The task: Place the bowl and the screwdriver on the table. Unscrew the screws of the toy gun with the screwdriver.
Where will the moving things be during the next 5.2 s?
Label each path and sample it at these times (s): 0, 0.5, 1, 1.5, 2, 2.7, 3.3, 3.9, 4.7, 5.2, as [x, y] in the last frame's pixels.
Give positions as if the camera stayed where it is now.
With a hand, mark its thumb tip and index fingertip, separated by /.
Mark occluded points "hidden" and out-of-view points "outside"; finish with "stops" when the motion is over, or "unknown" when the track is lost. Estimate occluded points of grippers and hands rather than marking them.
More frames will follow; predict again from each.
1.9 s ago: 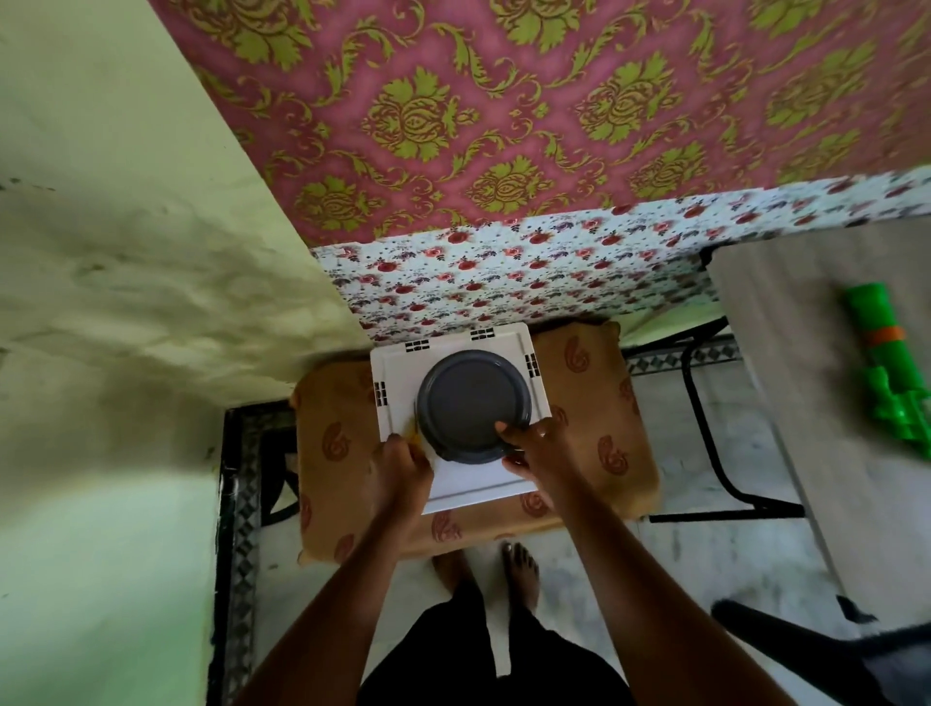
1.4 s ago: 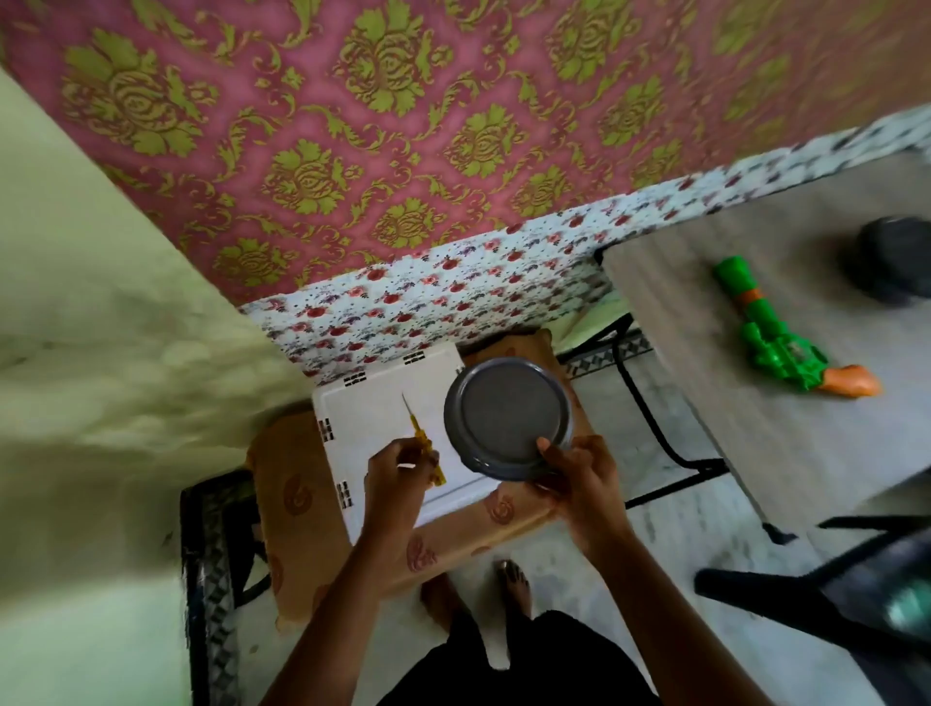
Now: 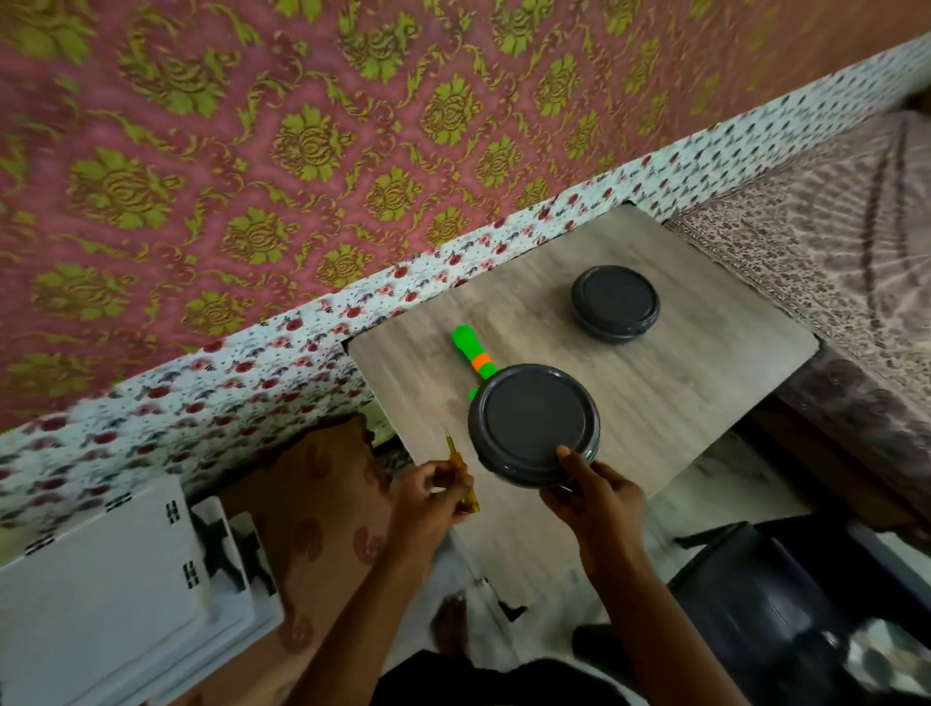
dark grey lidded bowl: [534, 424] [565, 371] [587, 318] [640, 306] [693, 283] [681, 268] stops
yellow screwdriver: [461, 473] [501, 431] [557, 369] [610, 350] [610, 365] [596, 366] [604, 362] [610, 379] [636, 384] [625, 383]
green and orange toy gun: [474, 358] [474, 358] [474, 358] [474, 358] [474, 358] [474, 358] [474, 358] [474, 358] [474, 358] [480, 405]
orange battery cover: [572, 427] [572, 427] [572, 427] [572, 427] [572, 427] [572, 427] [572, 427] [572, 427] [572, 427] [549, 433]
left hand: [468, 481]/[466, 477] [503, 432]/[503, 432] [564, 377]/[561, 374] [614, 356]/[615, 352] [617, 374]/[617, 377] [607, 376]/[602, 380] [614, 371]/[614, 369] [614, 385]/[621, 380] [640, 397]/[634, 393] [585, 429]/[581, 419]
right hand: [563, 453]/[563, 457] [593, 392]/[587, 404] [631, 319]/[626, 326] [685, 307]/[679, 318] [736, 283]/[728, 293] [706, 265]/[708, 270] [707, 307]/[703, 309] [625, 366]/[625, 364] [637, 393]/[619, 390] [629, 386]/[622, 384]

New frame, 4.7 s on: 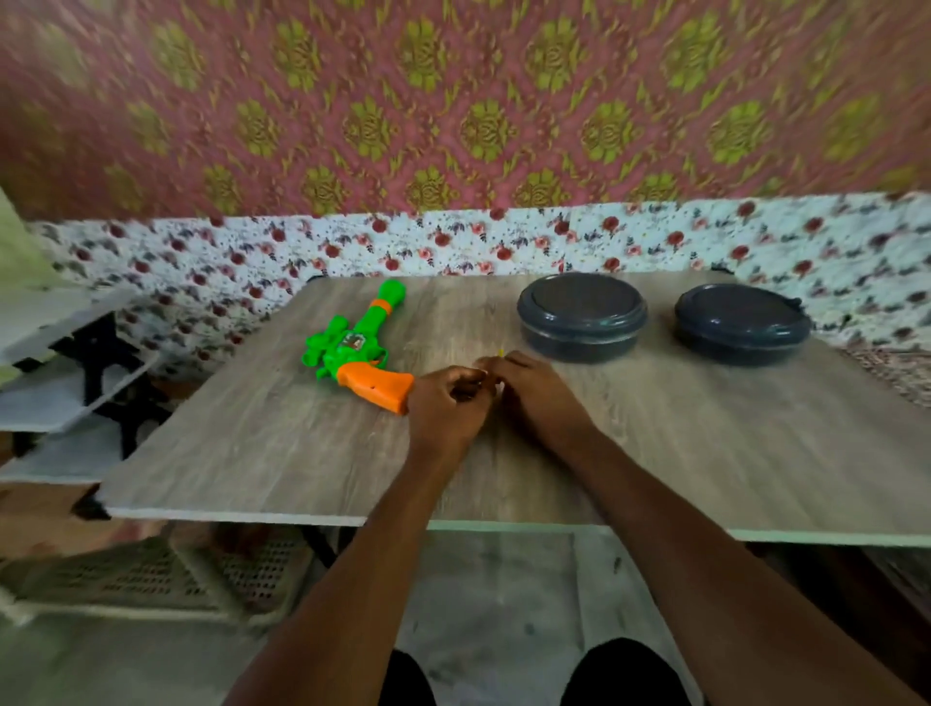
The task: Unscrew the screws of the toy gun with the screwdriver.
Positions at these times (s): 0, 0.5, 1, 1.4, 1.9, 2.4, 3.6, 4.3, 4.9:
yellow screwdriver: [499, 367] [491, 367] [463, 344] [469, 334] [477, 319] [453, 332] [432, 342] [424, 343] [426, 346]
green and orange toy gun: [358, 344] [336, 336] [337, 337] [360, 334] [395, 349] [391, 352] stops
orange battery cover: [383, 387] [366, 390] [352, 393] [383, 387] [439, 401] [431, 407] [439, 403] stops
left hand: [493, 386]/[490, 378] [376, 374]/[383, 362] [346, 361]/[271, 352] [378, 345]/[345, 355] [418, 371]/[413, 361] stops
right hand: [497, 384]/[474, 369] [499, 378]/[486, 366] [454, 350]/[449, 348] [451, 343]/[445, 340] [464, 327]/[486, 287] [444, 340]/[459, 296] [428, 336]/[427, 304] [423, 332]/[414, 304] [421, 328]/[414, 304]

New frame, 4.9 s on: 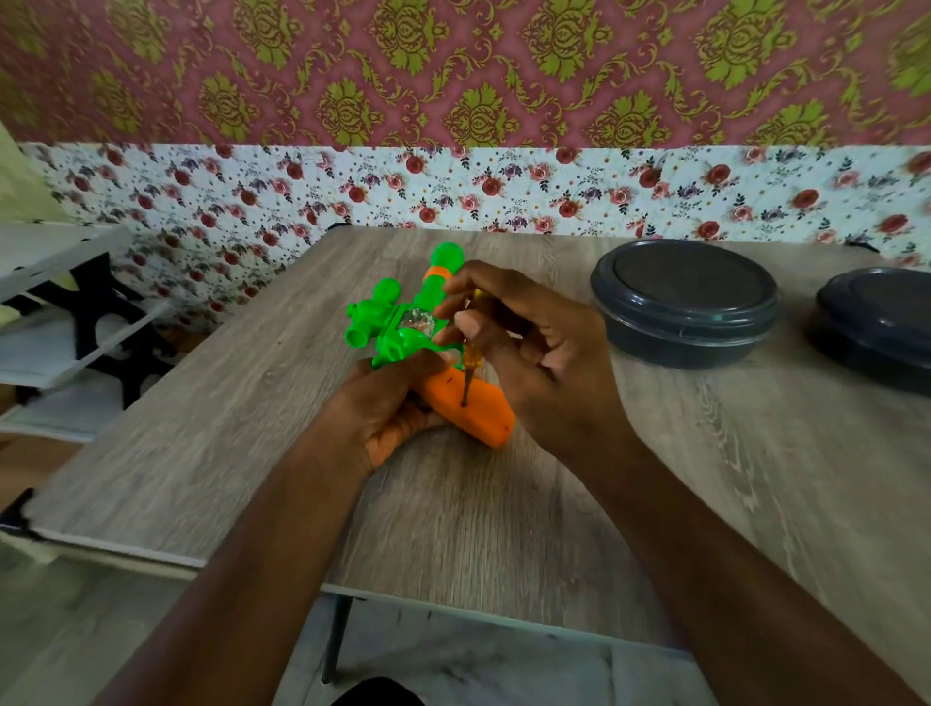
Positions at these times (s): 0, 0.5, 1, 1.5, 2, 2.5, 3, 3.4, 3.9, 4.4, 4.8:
yellow screwdriver: [471, 346] [484, 340] [489, 337] [480, 336] [490, 337] [481, 345] stops
right hand: [466, 318]/[459, 279] [493, 303]/[478, 266] [496, 308]/[493, 255] [499, 313]/[496, 253] [502, 314]/[489, 272] [485, 307]/[486, 266] [492, 316]/[487, 275] [483, 319]/[483, 271] [492, 318]/[491, 268] [474, 321]/[482, 267] [489, 316]/[484, 262]

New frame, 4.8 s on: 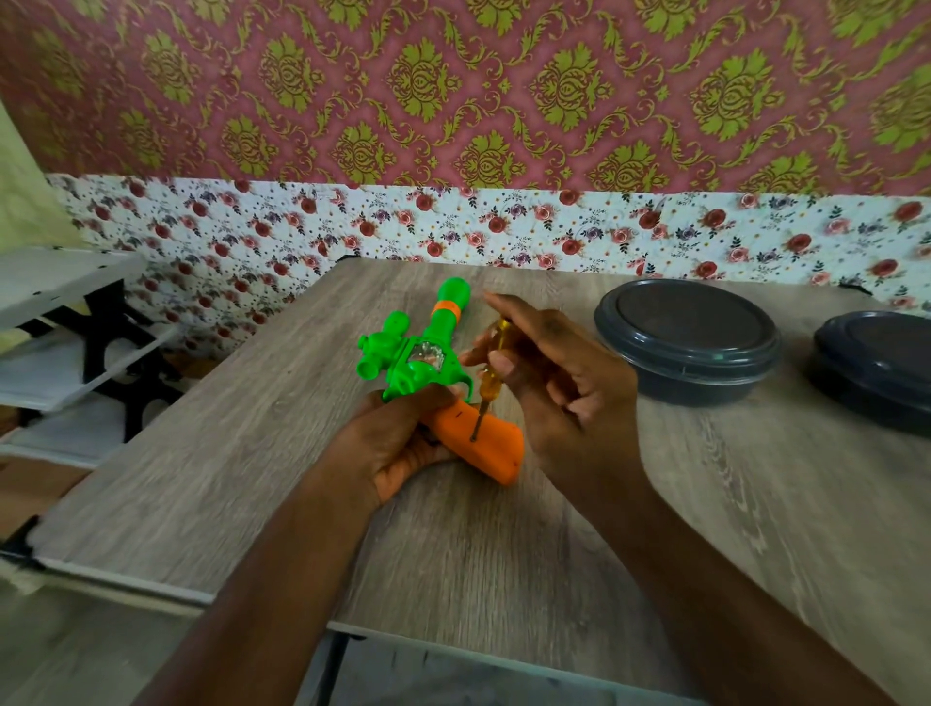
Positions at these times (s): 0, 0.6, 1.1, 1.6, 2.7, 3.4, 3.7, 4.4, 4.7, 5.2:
yellow screwdriver: [493, 376] [494, 377] [492, 377] [493, 379] [508, 356] [486, 351] hidden hidden hidden hidden
green and orange toy gun: [426, 362] [427, 362] [426, 362] [427, 362] [425, 364] [412, 362] [409, 363] [528, 360] [561, 360] [548, 345]
orange battery cover: [487, 441] [486, 442] [487, 442] [487, 442] [480, 444] [469, 440] [466, 440] hidden hidden hidden
left hand: [460, 396]/[460, 385] [462, 398]/[463, 387] [458, 397]/[460, 388] [461, 394]/[462, 384] [455, 402]/[456, 389] [437, 395]/[438, 384] [423, 409]/[434, 376] [558, 402]/[500, 362] [582, 395]/[540, 364] [568, 369]/[525, 357]
right hand: [500, 353]/[497, 302] [499, 360]/[496, 304] [499, 359]/[496, 309] [487, 359]/[493, 307] [525, 348]/[516, 325] [490, 404]/[483, 401] [488, 407]/[476, 386] [525, 444]/[498, 430] [529, 452]/[515, 429] [517, 458]/[499, 423]

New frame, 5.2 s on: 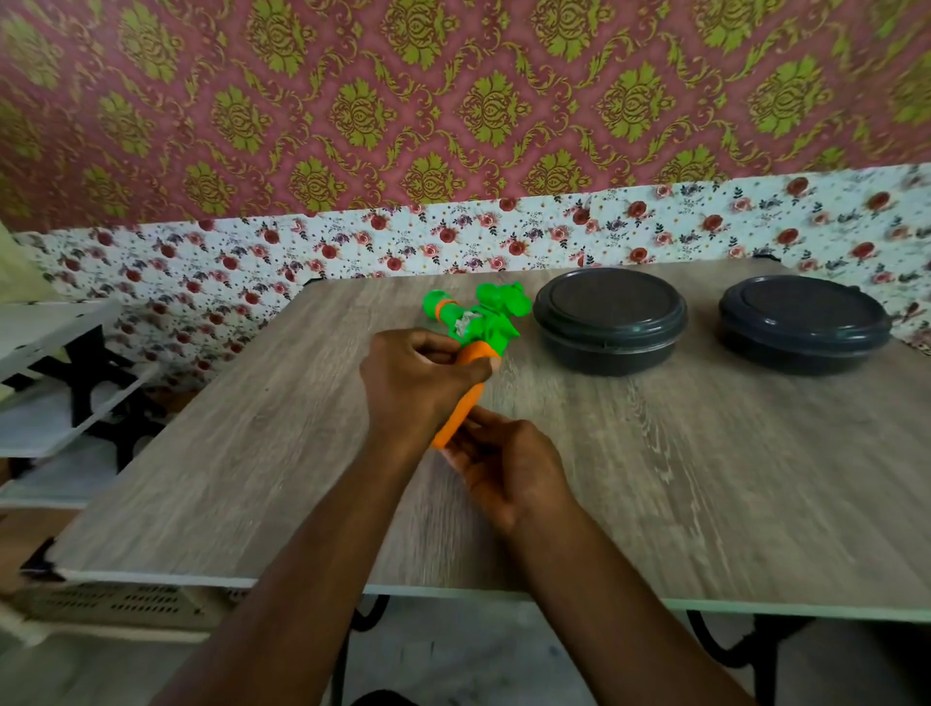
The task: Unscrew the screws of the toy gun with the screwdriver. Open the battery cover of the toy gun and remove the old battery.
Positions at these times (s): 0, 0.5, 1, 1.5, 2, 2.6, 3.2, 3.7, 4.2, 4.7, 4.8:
green and orange toy gun: [479, 335] [364, 360] [356, 376] [356, 377] [353, 375] [354, 379] stops
orange battery cover: hidden [391, 428] [388, 436] [389, 434] [388, 424] [378, 455] [377, 438] [382, 441] [510, 437] [530, 465] [531, 464]
left hand: [496, 352]/[462, 347] [350, 382]/[357, 393] [345, 407]/[357, 414] [346, 408]/[359, 410] [355, 391]/[362, 401] [361, 411]/[369, 405] [362, 403]/[374, 406] [365, 403]/[374, 408] [366, 402]/[368, 399] stops
right hand: [465, 432]/[446, 405] [479, 443]/[459, 432] [475, 470]/[506, 471] [471, 468]/[500, 474] [469, 420]/[484, 431] [375, 486]/[377, 433] [411, 477]/[401, 431] [405, 446]/[396, 418] [527, 435]/[512, 426] [567, 477]/[525, 437] [566, 476]/[525, 436]

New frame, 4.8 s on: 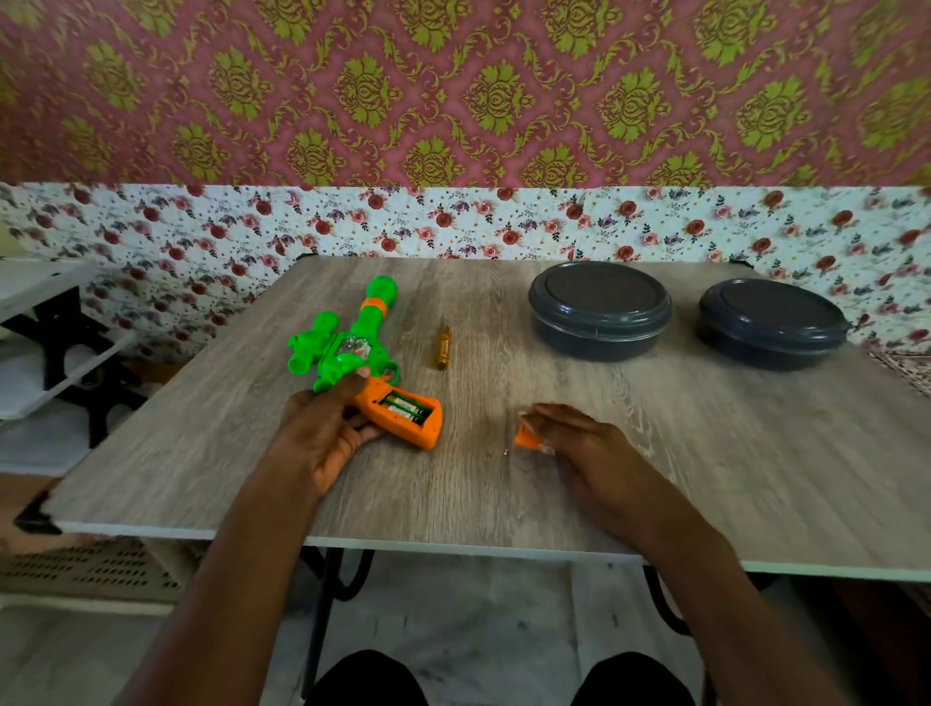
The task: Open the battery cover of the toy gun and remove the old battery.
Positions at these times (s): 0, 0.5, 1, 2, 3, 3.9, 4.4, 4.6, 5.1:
yellow screwdriver: [444, 346] [442, 342] [430, 344] [457, 347] [452, 351] [452, 352] [399, 324] [384, 321] [372, 330]
orange battery cover: [527, 437] [563, 432] stops
right hand: [558, 450]/[521, 412] [453, 371]/[436, 365] [449, 360]/[447, 350] [462, 323]/[461, 338] [459, 334]/[457, 330] [446, 332]/[464, 342] [371, 307]/[393, 298] [347, 300]/[370, 292] [330, 311]/[357, 297]

